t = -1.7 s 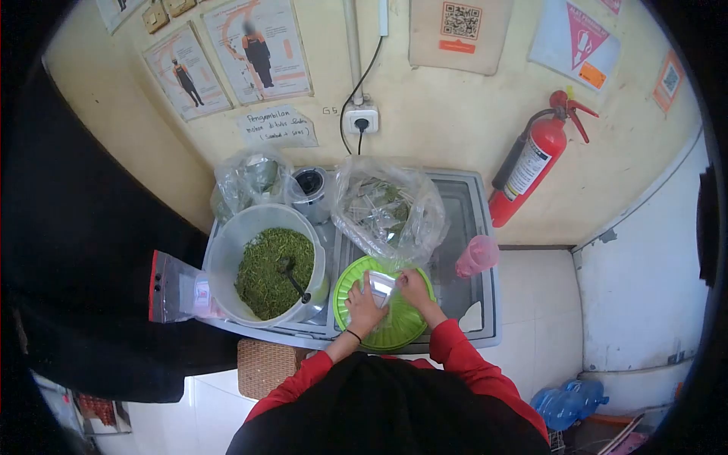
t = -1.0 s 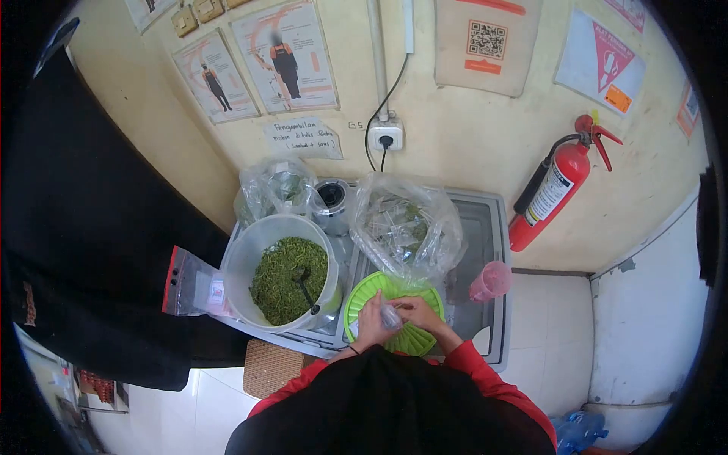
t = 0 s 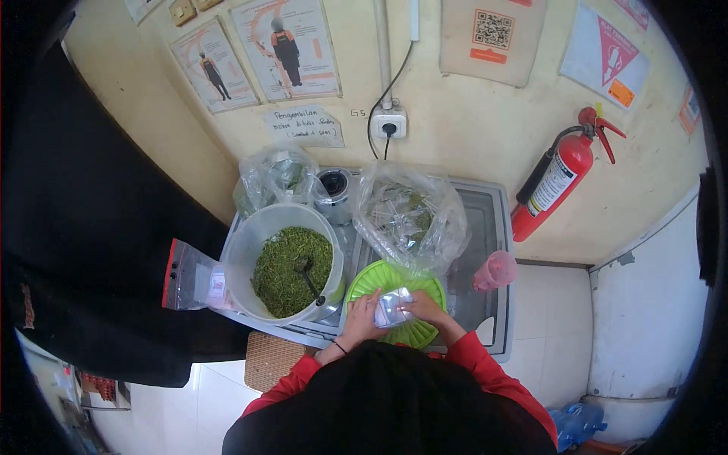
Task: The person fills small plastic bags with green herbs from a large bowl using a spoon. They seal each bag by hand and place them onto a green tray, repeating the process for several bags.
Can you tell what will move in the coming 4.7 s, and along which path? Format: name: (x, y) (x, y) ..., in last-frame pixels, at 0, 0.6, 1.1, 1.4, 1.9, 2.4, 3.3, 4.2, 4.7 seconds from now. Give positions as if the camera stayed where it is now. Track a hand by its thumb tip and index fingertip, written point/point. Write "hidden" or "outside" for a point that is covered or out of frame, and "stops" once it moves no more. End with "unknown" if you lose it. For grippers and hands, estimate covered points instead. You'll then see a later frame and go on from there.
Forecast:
black long-handled spoon: (311, 281) (311, 281) (311, 281) (311, 281) hidden hidden (298, 268) (300, 252) (278, 251)
small clear zip bag: hidden hidden hidden (359, 318) (244, 269) (257, 265) (229, 273) (225, 266) (243, 272)
left hand: (386, 328)/(377, 287) (378, 328)/(363, 301) (372, 353)/(373, 338) (335, 339)/(337, 326) (252, 286)/(251, 292) (263, 283)/(257, 288) (243, 263)/(205, 239) (240, 263)/(198, 243) (259, 271)/(220, 233)
right hand: (397, 307)/(395, 303) (394, 329)/(400, 310) (406, 306)/(406, 302) (378, 296)/(373, 302) (251, 298)/(252, 288) (275, 274)/(284, 277) (302, 275)/(307, 275) (303, 251)/(309, 250) (281, 255)/(278, 248)

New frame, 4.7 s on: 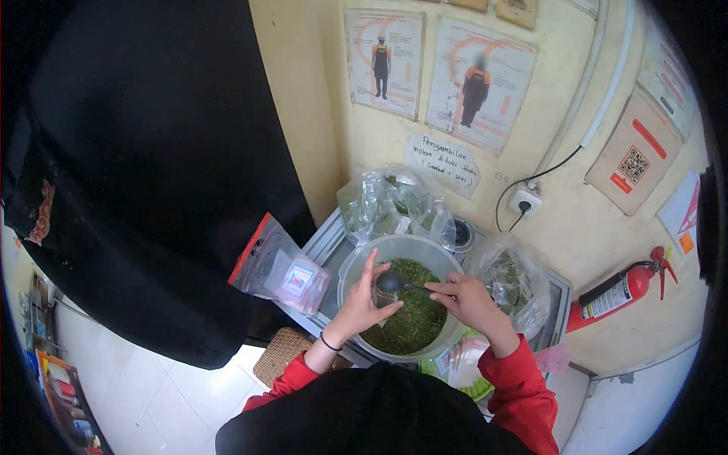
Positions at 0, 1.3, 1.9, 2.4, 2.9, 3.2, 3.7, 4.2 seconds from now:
black long-handled spoon: (419, 288) hidden (405, 337) (405, 337) (405, 337) (405, 337) hidden hidden
small clear zip bag: (383, 299) (423, 317) (435, 312) (513, 291) hidden hidden hidden hidden
small clear zip bag: hidden hidden hidden hidden hidden (478, 350) (469, 332) (441, 298)
left hand: (400, 303)/(373, 249) (411, 299)/(417, 301) (414, 290)/(418, 286) (436, 307)/(431, 272) (414, 309)/(412, 280) (427, 316)/(431, 301) (446, 329)/(451, 313) (430, 308)/(434, 310)
right hand: (435, 298)/(431, 289) (438, 308)/(440, 305) (485, 308)/(489, 303) (514, 293)/(521, 284) (469, 375)/(473, 366) (487, 353)/(483, 351) (493, 322)/(482, 322) (484, 347)/(484, 340)

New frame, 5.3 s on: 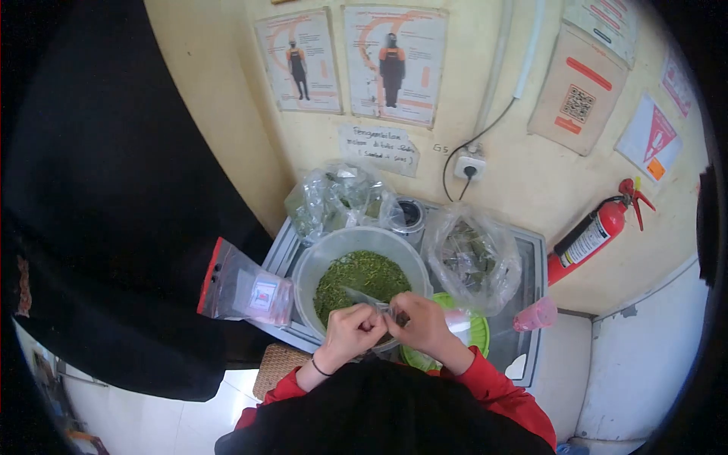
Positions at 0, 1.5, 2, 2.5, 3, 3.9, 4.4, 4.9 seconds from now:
black long-handled spoon: hidden (391, 287) (402, 270) (415, 262) hidden hidden (357, 320) (357, 320)
small clear zip bag: (370, 305) (310, 288) (345, 292) (342, 288) (356, 298) (372, 313) (453, 255) hidden
left hand: (380, 318)/(369, 321) (323, 287)/(295, 258) (360, 300)/(339, 267) (358, 296)/(335, 264) (358, 295)/(349, 269) (363, 297)/(369, 294) (339, 282)/(321, 254) (358, 291)/(349, 270)
right hand: (390, 313)/(399, 312) (398, 292)/(395, 284) (401, 279)/(394, 269) (424, 282)/(414, 266) (379, 292)/(374, 287) (372, 297)/(372, 296) (468, 253)/(474, 249) (438, 330)/(439, 323)

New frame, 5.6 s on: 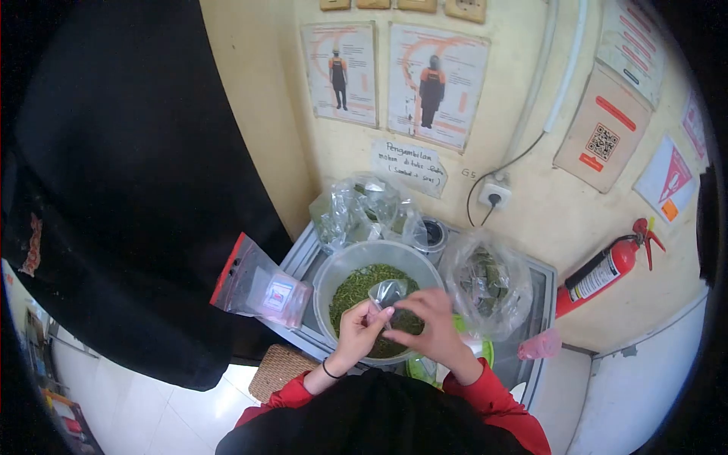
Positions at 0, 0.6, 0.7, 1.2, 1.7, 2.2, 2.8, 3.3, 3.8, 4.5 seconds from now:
black long-handled spoon: (370, 330) (370, 330) (370, 330) (370, 330) (366, 294) (384, 339) (420, 292) (406, 295) (425, 287) (425, 287)
small clear zip bag: (386, 297) (383, 306) (385, 303) (317, 297) (308, 295) (315, 293) (342, 294) (367, 308) (374, 298) (384, 317)
left hand: (392, 311)/(382, 323) (394, 323)/(380, 330) (390, 319)/(378, 326) (336, 301)/(315, 274) (326, 296)/(304, 271) (332, 297)/(309, 267) (363, 302)/(337, 264) (388, 311)/(368, 276) (394, 310)/(365, 271) (375, 306)/(379, 303)
right hand: (395, 328)/(402, 303) (399, 317)/(407, 314) (401, 314)/(409, 309) (355, 299)/(364, 297) (373, 305)/(371, 296) (393, 337)/(386, 341) (417, 296)/(415, 291) (410, 303)/(404, 291) (387, 316)/(383, 303) (399, 311)/(397, 305)

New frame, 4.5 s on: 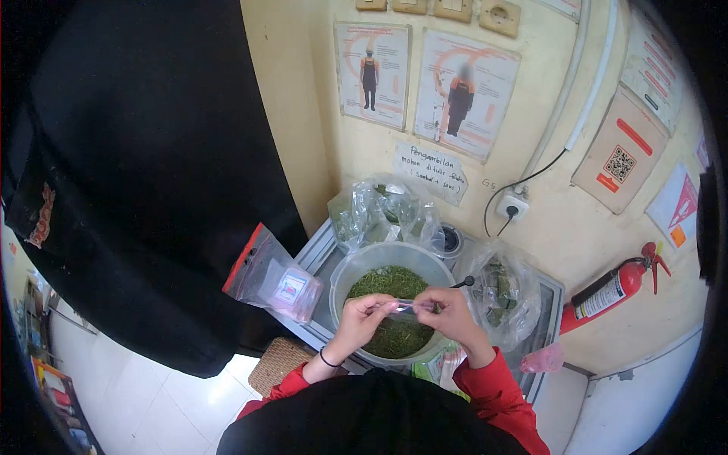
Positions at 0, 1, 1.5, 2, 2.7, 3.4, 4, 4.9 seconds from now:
black long-handled spoon: (446, 291) (446, 291) (446, 291) (446, 291) (446, 291) (433, 300) (418, 320) (422, 312)
small clear zip bag: hidden hidden (475, 351) (416, 297) (403, 303) (350, 295) stops
left hand: (393, 306)/(397, 303) (394, 307)/(392, 287) (412, 320)/(414, 302) (411, 317)/(407, 322) (410, 326)/(396, 335) (372, 296)/(349, 275) (360, 291)/(333, 262) (360, 297)/(327, 266)
right hand: (416, 312)/(415, 306) (480, 348)/(484, 337) (480, 359)/(480, 355) (430, 321)/(445, 297) (420, 317)/(428, 318) (421, 307)/(424, 306) (423, 321)/(419, 320) (426, 316)/(424, 309)

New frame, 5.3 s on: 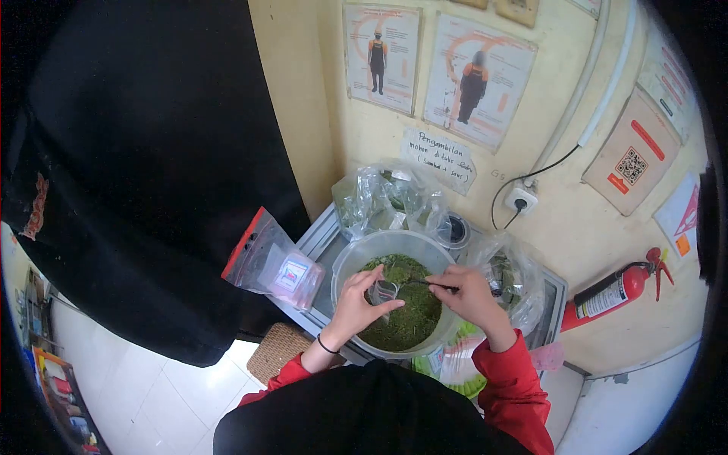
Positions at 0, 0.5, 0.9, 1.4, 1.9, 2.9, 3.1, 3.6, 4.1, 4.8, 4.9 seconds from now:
black long-handled spoon: (428, 283) (449, 292) (420, 262) stops
small clear zip bag: (382, 296) (382, 287) (405, 302) (407, 317) (407, 313) hidden hidden hidden hidden hidden hidden
small clear zip bag: hidden hidden hidden hidden hidden hidden hidden (472, 343) (399, 300) (399, 308) (403, 310)
left hand: (399, 304)/(382, 266) (400, 302)/(378, 259) (396, 291)/(402, 282) (400, 295)/(406, 295) (396, 295)/(402, 288) (385, 294)/(389, 281) (395, 295)/(400, 285) (434, 346)/(439, 328) (419, 315)/(406, 323) (402, 318)/(395, 316) (402, 312)/(398, 296)
right hand: (435, 290)/(431, 279) (451, 294)/(446, 276) (425, 295)/(421, 285) (418, 301)/(417, 299) (428, 300)/(429, 298) (490, 341)/(498, 333) (473, 364)/(477, 355) (493, 337)/(490, 336) (412, 332)/(414, 317) (413, 317)/(419, 308) (410, 310)/(418, 299)

